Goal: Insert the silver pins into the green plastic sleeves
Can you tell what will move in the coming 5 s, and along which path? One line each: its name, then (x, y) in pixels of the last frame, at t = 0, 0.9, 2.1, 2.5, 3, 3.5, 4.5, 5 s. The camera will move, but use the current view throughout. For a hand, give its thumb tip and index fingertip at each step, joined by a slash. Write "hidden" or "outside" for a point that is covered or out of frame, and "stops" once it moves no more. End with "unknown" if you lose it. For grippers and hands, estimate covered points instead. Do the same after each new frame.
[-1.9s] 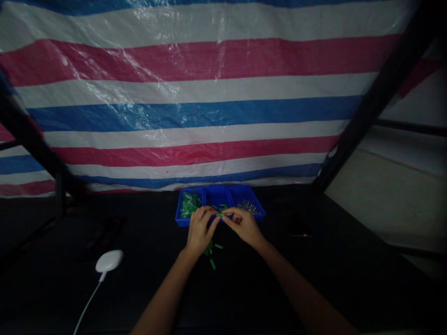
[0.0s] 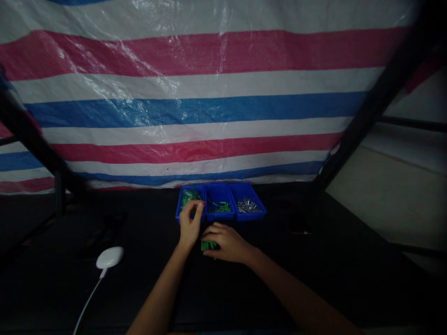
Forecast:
small pile of green plastic sleeves: (209, 246) (217, 243) stops
left hand: (201, 205)/(205, 206) (202, 205)/(206, 207) (223, 217)/(223, 215) stops
right hand: (205, 255)/(201, 244) (211, 254)/(207, 241) (225, 216)/(219, 207) (228, 215)/(222, 201) (226, 215)/(222, 211) stops

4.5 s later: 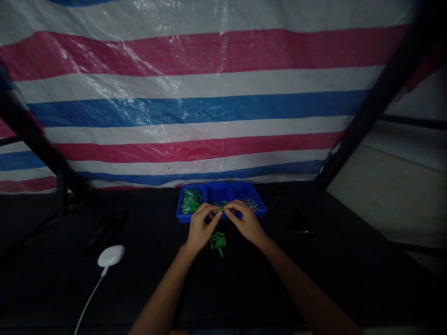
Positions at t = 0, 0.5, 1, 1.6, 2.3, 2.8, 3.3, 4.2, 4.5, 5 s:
left hand: (221, 214)/(222, 210) (222, 216)/(223, 212) (222, 217)/(224, 212) (210, 206)/(210, 198) (210, 206)/(211, 199) (209, 205)/(210, 200) (210, 207)/(211, 202) (221, 215)/(222, 213) stops
right hand: (227, 211)/(223, 211) (225, 213)/(221, 211) (224, 214)/(222, 212) (230, 207)/(229, 206) (232, 207)/(229, 207) (219, 234)/(215, 231) (224, 234)/(222, 235) (224, 213)/(223, 213) (224, 213)/(223, 212) (225, 213)/(220, 210)

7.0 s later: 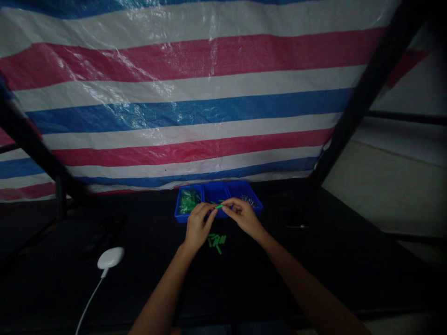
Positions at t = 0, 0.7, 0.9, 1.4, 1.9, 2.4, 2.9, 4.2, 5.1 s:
left hand: (217, 212)/(219, 209) (218, 215)/(219, 212) (218, 215)/(219, 212) (217, 213)/(218, 211) (216, 213)/(217, 206) (211, 209)/(211, 202) (211, 209)/(212, 202) (211, 209)/(212, 203) (212, 209)/(214, 206)
right hand: (223, 209)/(221, 206) (219, 214)/(217, 210) (219, 214)/(217, 210) (223, 210)/(220, 208) (224, 210)/(220, 209) (230, 206)/(228, 205) (230, 206)/(228, 206) (214, 237)/(214, 237) (213, 233)/(212, 230)

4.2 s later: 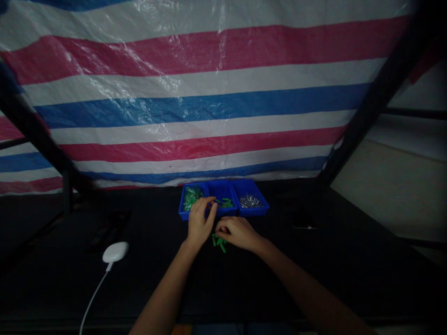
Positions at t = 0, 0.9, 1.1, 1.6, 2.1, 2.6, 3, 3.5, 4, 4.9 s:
left hand: (216, 206)/(217, 200) (217, 207)/(218, 203) (216, 207)/(219, 204) (217, 207)/(219, 204) (217, 207)/(219, 205) (221, 209)/(222, 208) (224, 212)/(225, 210) stops
right hand: (218, 234)/(218, 234) (217, 230)/(216, 228) (217, 244)/(213, 234) (215, 245)/(213, 237) (217, 237)/(215, 236) (227, 210)/(225, 209) (227, 208)/(226, 203) (225, 213)/(223, 208) stops

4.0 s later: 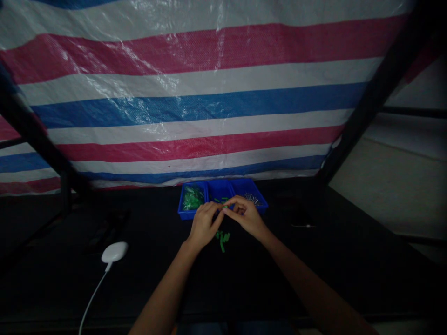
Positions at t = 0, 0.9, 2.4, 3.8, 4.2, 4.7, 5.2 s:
green plastic sleeve: hidden hidden hidden hidden (227, 234) (228, 206) (225, 207)
right hand: (224, 211)/(224, 208) (224, 212)/(222, 208) (223, 212)/(222, 208) (233, 226)/(227, 224) (231, 238)/(227, 236) (232, 212)/(230, 210) (226, 212)/(225, 210)

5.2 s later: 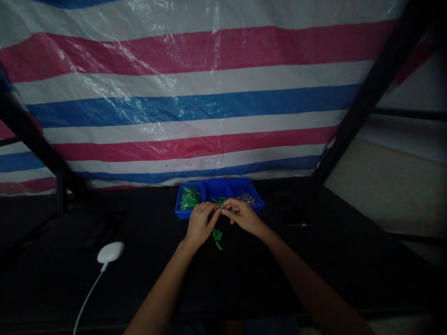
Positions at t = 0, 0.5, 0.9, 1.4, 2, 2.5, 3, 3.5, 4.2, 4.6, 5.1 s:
left hand: (220, 212)/(221, 211) (220, 210)/(221, 211) (220, 207)/(220, 207) (220, 208)/(220, 208) (221, 210)/(223, 207) (223, 211)/(223, 208) (223, 214)/(222, 207) (221, 211)/(220, 203) (218, 209)/(218, 202) (212, 205)/(212, 198) (205, 201)/(207, 197)
right hand: (223, 211)/(222, 210) (223, 209)/(221, 207) (223, 206)/(220, 205) (224, 205)/(222, 206) (221, 209)/(219, 210) (220, 209)/(217, 206) (222, 208)/(220, 205) (225, 206)/(223, 202) (230, 202)/(228, 202) (231, 202)/(226, 200) (216, 238)/(214, 232)

